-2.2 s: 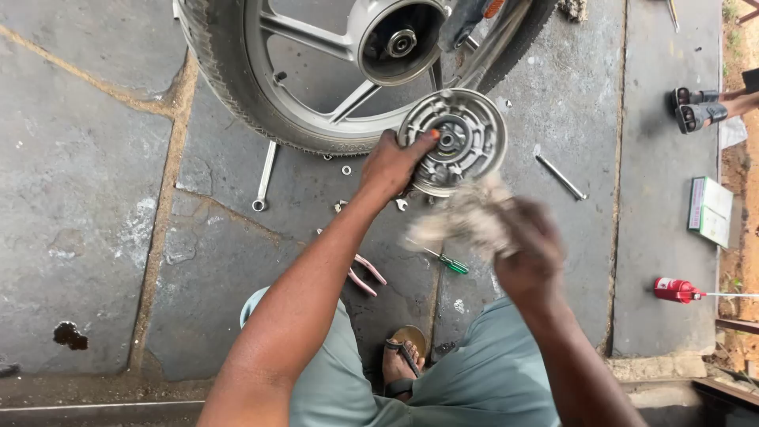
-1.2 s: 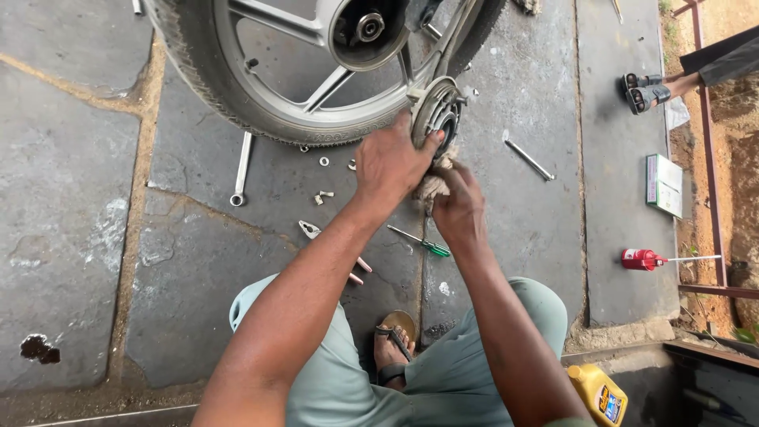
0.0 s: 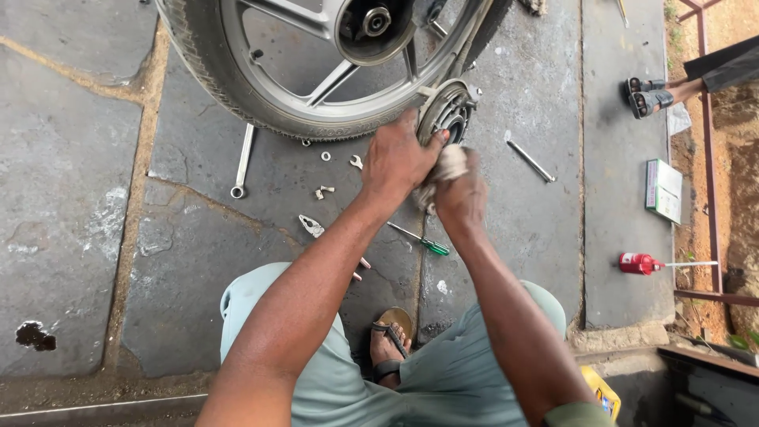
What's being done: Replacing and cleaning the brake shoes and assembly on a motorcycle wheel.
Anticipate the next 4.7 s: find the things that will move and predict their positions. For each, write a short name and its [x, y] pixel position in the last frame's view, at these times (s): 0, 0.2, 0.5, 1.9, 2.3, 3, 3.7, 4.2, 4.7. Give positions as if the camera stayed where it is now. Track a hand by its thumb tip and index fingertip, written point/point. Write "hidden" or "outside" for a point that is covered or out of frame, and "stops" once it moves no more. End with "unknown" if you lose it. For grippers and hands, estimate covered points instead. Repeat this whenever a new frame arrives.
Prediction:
round silver brake backing plate: [446, 116] [443, 118] [439, 115] [446, 91] [427, 109] [426, 96] [437, 137] [437, 152] [455, 99]
dirty cotton waste rag: [445, 170] [488, 157] [439, 173] [455, 97] [441, 151] [407, 123] [441, 140] [450, 124] [473, 129]
left hand: [447, 136]/[414, 116] [444, 133]/[413, 119] [440, 135]/[409, 120] [426, 119]/[416, 123] [415, 117]/[402, 109] [405, 109]/[396, 106] [430, 123]/[413, 121] [438, 128]/[426, 126] [442, 93]/[426, 99]
right hand: [440, 171]/[454, 159] [496, 160]/[485, 149] [442, 191]/[447, 161] [449, 124]/[442, 101] [472, 140]/[474, 121] [429, 125]/[426, 89] [446, 153]/[446, 141] [479, 134]/[487, 111] unknown

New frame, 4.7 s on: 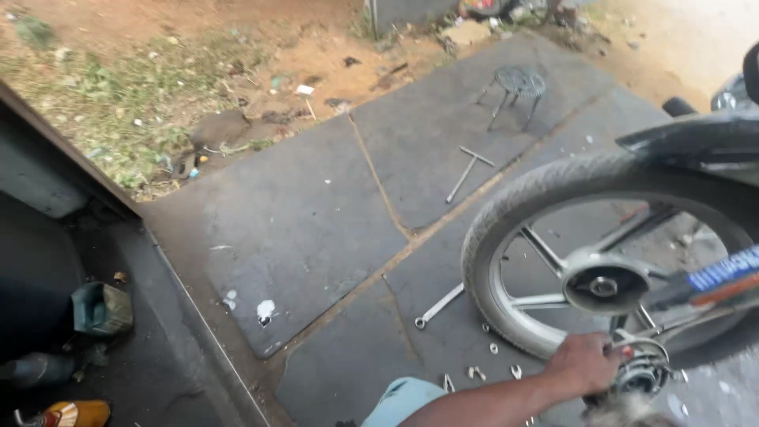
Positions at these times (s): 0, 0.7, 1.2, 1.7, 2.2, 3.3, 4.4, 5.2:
round silver brake backing plate: [640, 365] [649, 386] [643, 356] [637, 350] [611, 371] [616, 393] [607, 391] [623, 391]
dirty cotton waste rag: [659, 407] outside [643, 384] outside outside [629, 422] hidden hidden
left hand: [630, 353]/[610, 353] [638, 355]/[625, 355] [640, 341]/[622, 337] [624, 338]/[606, 340] [601, 342]/[580, 345] [607, 369]/[587, 367] [592, 349]/[585, 361] [590, 339]/[599, 358]

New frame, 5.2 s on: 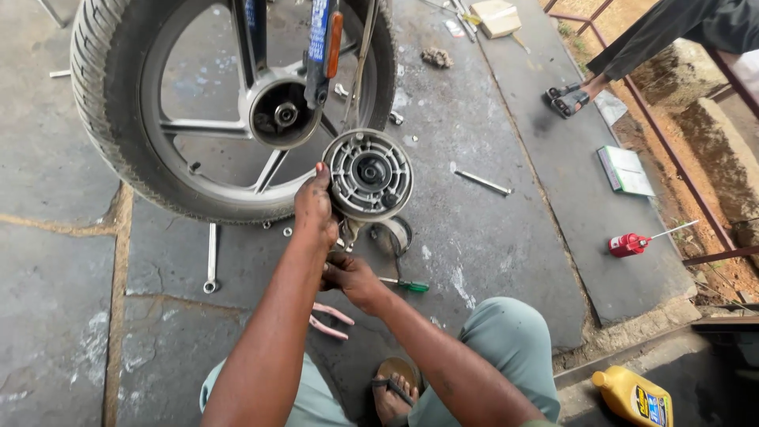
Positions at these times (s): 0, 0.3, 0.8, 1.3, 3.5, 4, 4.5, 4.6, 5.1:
round silver brake backing plate: [368, 174] [363, 162] [365, 169] [356, 159] hidden hidden hidden hidden [358, 132]
dirty cotton waste rag: hidden hidden [358, 236] [386, 242] [391, 318] stops
small orange oil bottle with spout: outside outside outside outside outside outside outside outside [211, 281]
left hand: [320, 161]/[341, 166] [312, 150]/[331, 156] [316, 157]/[338, 163] [319, 176]/[343, 169] [133, 260]/[125, 249] outside outside outside [242, 292]/[185, 275]
right hand: [324, 264]/[318, 261] [331, 278]/[333, 276] [386, 199]/[380, 189] [409, 180]/[399, 181] unknown

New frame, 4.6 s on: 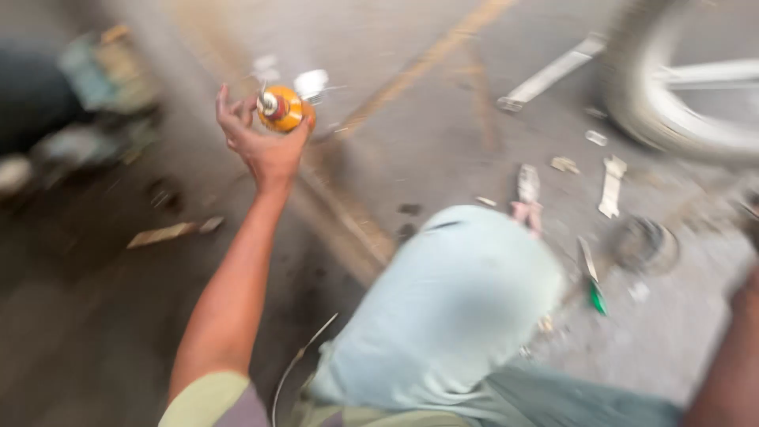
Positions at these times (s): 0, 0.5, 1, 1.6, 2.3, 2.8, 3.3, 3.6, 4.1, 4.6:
small orange oil bottle with spout: [280, 108] [554, 176] hidden hidden hidden hidden outside outside outside outside
left hand: [320, 123]/[238, 93] [544, 201]/[544, 147] outside outside unknown
right hand: [720, 188]/[749, 169] outside outside outside [530, 230]/[558, 218] [503, 227]/[538, 201] outside outside outside outside

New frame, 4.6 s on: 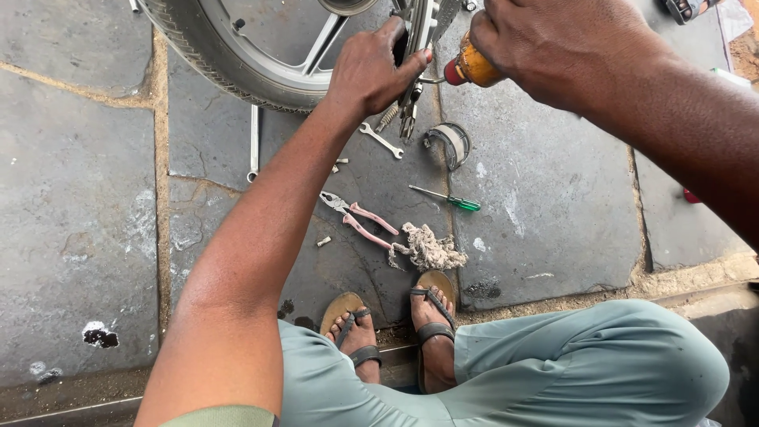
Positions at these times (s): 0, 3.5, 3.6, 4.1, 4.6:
round silver brake backing plate: [419, 42] [275, 46] [297, 39] [377, 4] [349, 31]
dirty cotton waste rag: [432, 248] [438, 256] [417, 250] [452, 266] [467, 230]
small orange oil bottle with spout: [478, 64] [609, 370] stops
left hand: [429, 54]/[399, 36] [224, 62]/[227, 72] [259, 53]/[269, 37] [367, 1]/[346, 12] [302, 15]/[314, 29]
right hand: [528, 44]/[498, 20] [409, 283]/[415, 255] [385, 278]/[387, 269] [426, 284]/[418, 277] [468, 255]/[463, 238]

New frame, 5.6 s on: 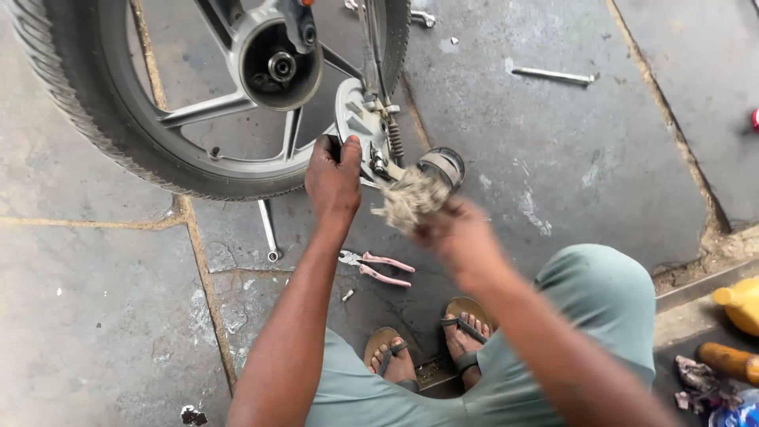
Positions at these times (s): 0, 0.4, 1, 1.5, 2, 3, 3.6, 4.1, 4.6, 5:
round silver brake backing plate: [362, 128] [367, 126] [356, 122] [353, 122] [338, 124] [328, 125] [336, 115] [330, 117] [327, 116] [324, 115]
dirty cotton waste rag: [412, 199] [393, 205] [386, 192] [426, 139] [378, 283] [368, 253] stops
left hand: [354, 137]/[342, 148] [381, 149]/[357, 153] [364, 139]/[342, 145] [360, 139]/[326, 135] [334, 137]/[316, 147] [301, 117]/[300, 125] [307, 108]/[308, 119] [302, 108]/[306, 125] [297, 105]/[306, 113] [293, 104]/[298, 108]
right hand: [428, 204]/[424, 197] [397, 194]/[378, 179] [375, 214]/[378, 198] [413, 173]/[411, 156] [374, 264]/[378, 267] [377, 218]/[396, 166] [380, 214]/[387, 192] [378, 216]/[389, 194] [397, 195]/[405, 184] [374, 193]/[400, 179]

